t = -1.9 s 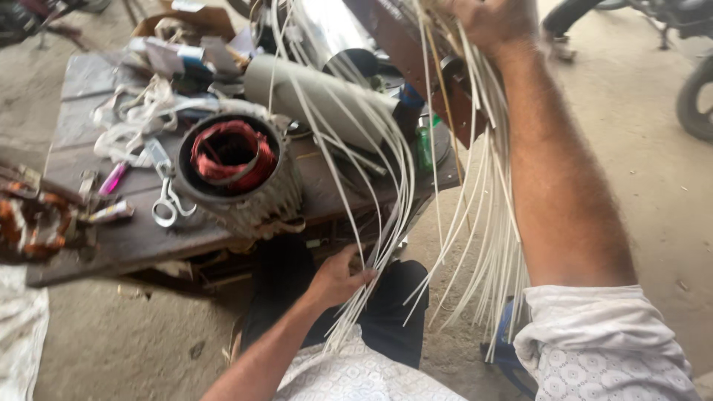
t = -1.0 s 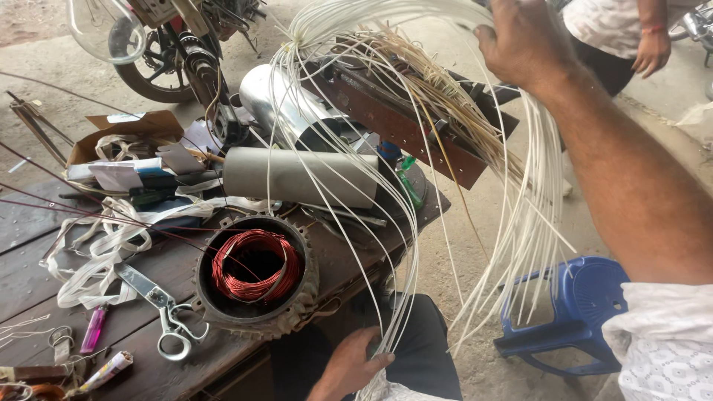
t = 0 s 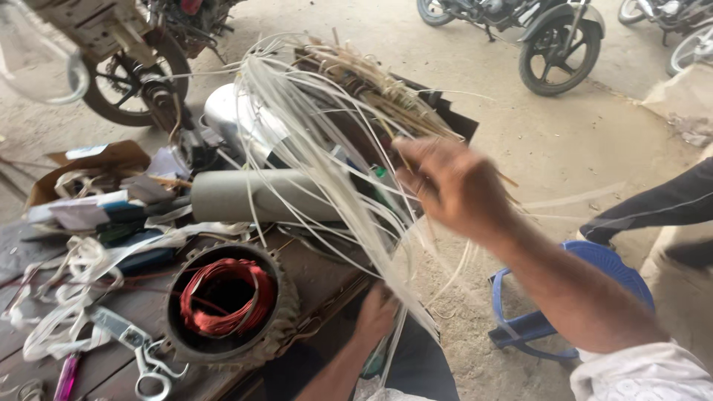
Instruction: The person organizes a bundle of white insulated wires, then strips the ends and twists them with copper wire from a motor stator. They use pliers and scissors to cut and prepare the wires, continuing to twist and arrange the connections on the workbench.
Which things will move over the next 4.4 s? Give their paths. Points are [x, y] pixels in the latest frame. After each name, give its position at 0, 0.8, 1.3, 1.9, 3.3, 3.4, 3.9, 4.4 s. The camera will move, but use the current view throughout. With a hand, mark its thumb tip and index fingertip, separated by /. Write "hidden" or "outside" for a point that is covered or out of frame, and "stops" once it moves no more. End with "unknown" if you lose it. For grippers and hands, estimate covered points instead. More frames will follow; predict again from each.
bundle of long white wire sleeves: [329, 178] [303, 205] stops
short tied bundle of cream wire sleeves: [384, 91] [378, 89] [401, 98] [418, 46] [393, 171] [382, 189] [354, 218] [329, 222]
left hand: [399, 295]/[394, 280] [435, 151]/[431, 107] [432, 161]/[410, 115] [435, 158]/[403, 115] [368, 193]/[364, 189] [377, 198]/[374, 190] [371, 250]/[364, 229] [340, 267]/[350, 240]
right hand: [396, 176]/[395, 143] [424, 101]/[423, 102] [425, 86]/[420, 94] [429, 58]/[429, 35] [407, 194]/[413, 139] [402, 231]/[411, 171] [407, 282]/[416, 229] [411, 246]/[415, 218]

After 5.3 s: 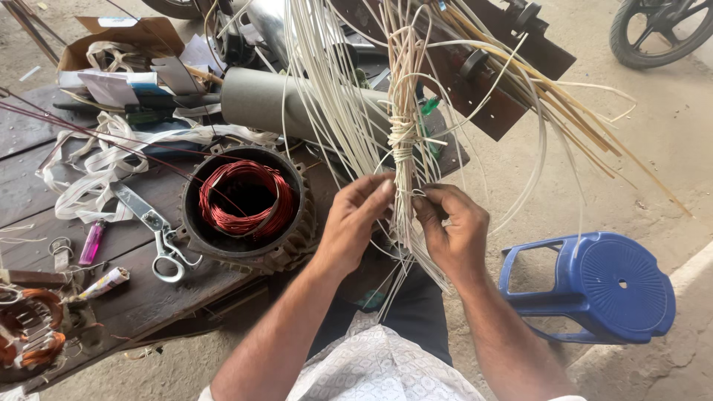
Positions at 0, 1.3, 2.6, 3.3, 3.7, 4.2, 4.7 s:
short tied bundle of cream wire sleeves: [402, 134] [411, 136] [401, 144] [402, 137] [406, 141] [436, 128] [403, 139]
left hand: [390, 190]/[400, 175] [403, 192]/[409, 180] [383, 189]/[383, 179] [391, 214]/[395, 191] [384, 211]/[383, 213] [373, 280]/[386, 277] [410, 203]/[364, 147]
right hand: [416, 197]/[419, 194] [428, 190]/[445, 197] [420, 212]/[411, 217] [418, 185]/[407, 192] [418, 197]/[423, 199] [481, 149]/[479, 154] [429, 209]/[428, 205]

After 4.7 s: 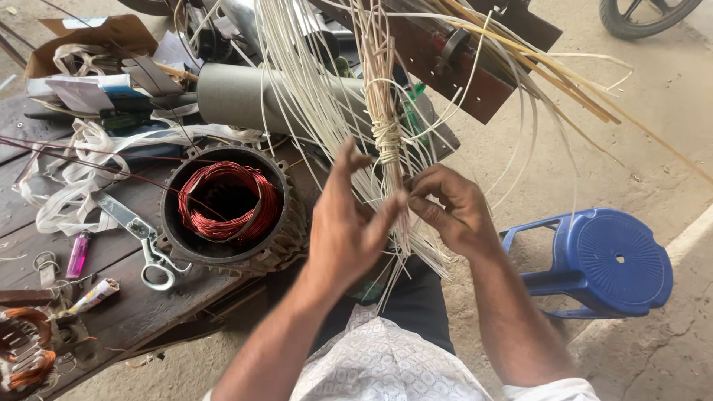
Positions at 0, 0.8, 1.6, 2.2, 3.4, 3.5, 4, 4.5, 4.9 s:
short tied bundle of cream wire sleeves: [387, 136] [364, 85] [412, 128] [412, 126] [404, 120] [407, 121] [405, 127] stops
single thin white wire sleeve: hidden hidden hidden hidden [437, 268] [446, 275] [431, 286] [472, 285] hidden
left hand: [397, 201]/[347, 147] [391, 90]/[367, 84] [403, 148]/[409, 125] [407, 151]/[406, 127] [415, 103]/[412, 96] [417, 105]/[409, 94] [420, 106]/[417, 94] [434, 150]/[405, 95] [418, 151]/[403, 104]
right hand: [417, 206]/[416, 202] [383, 308]/[376, 309] [444, 214]/[445, 193] [455, 199]/[452, 191] [435, 310]/[445, 305] [449, 315]/[457, 310] [463, 327]/[460, 336] [523, 277]/[492, 245] [446, 136]/[436, 118]

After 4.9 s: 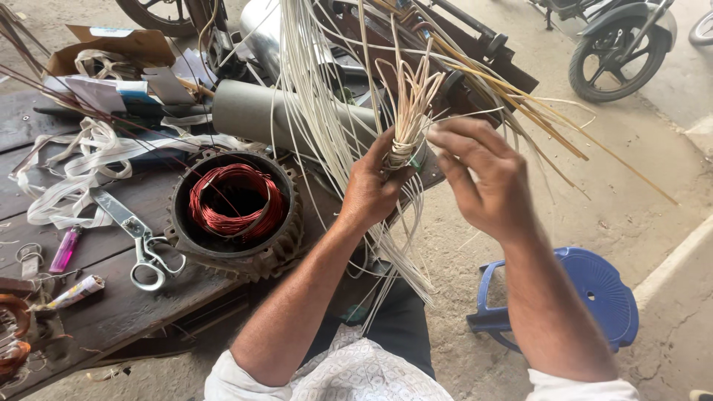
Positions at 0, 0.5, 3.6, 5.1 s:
short tied bundle of cream wire sleeves: [402, 150] [403, 148] [394, 164] [374, 164]
left hand: [413, 171]/[401, 127] [410, 169]/[402, 125] [401, 195]/[385, 144] unknown
right hand: [441, 155]/[433, 139] [410, 159]/[418, 134] outside [515, 24]/[534, 0]

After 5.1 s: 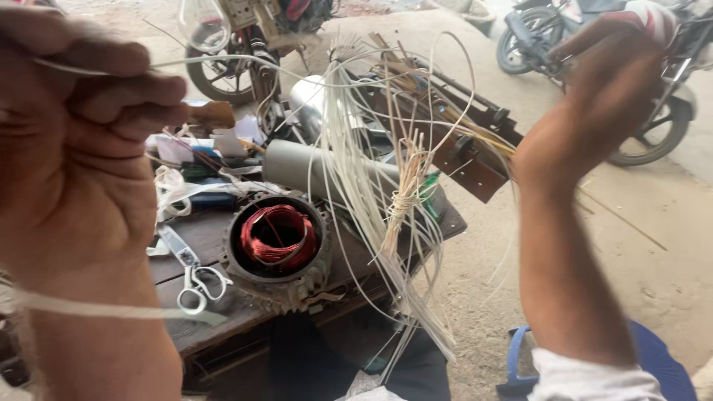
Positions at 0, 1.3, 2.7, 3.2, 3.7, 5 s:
single thin white wire sleeve: [212, 58] [249, 360] outside [298, 374] [401, 344] hidden
copper lead wire of the stator: hidden hidden hidden [189, 175] [256, 239] [346, 217]
left hand: [0, 99]/[64, 92] [241, 299]/[259, 297] [275, 335]/[274, 330] [194, 306]/[194, 291] [268, 276]/[275, 267] [398, 371]/[389, 345]
right hand: [502, 84]/[517, 67] [337, 305]/[335, 298] unknown

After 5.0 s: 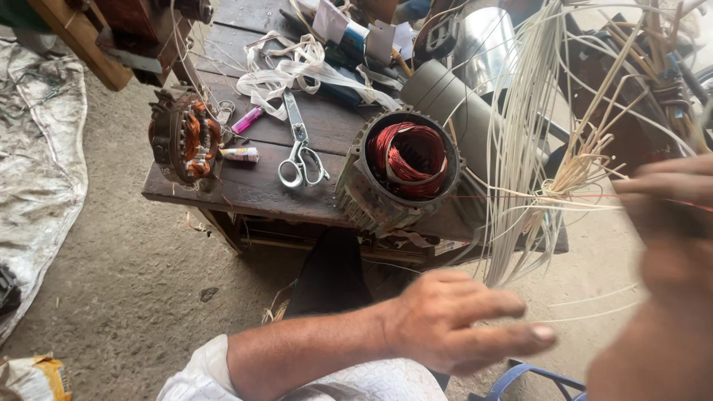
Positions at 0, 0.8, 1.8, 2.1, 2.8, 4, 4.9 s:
single thin white wire sleeve: hidden hidden [637, 396] [646, 396] [636, 386] [595, 381] [546, 377]
copper lead wire of the stator: [524, 197] hidden [568, 265] [577, 274] [570, 274] [564, 274] [527, 255]
left hand: [521, 360]/[547, 336] [508, 264]/[542, 249] [622, 346]/[655, 347] [628, 358]/[657, 359] [620, 358]/[648, 358] [602, 362]/[643, 365] [546, 342]/[581, 352]

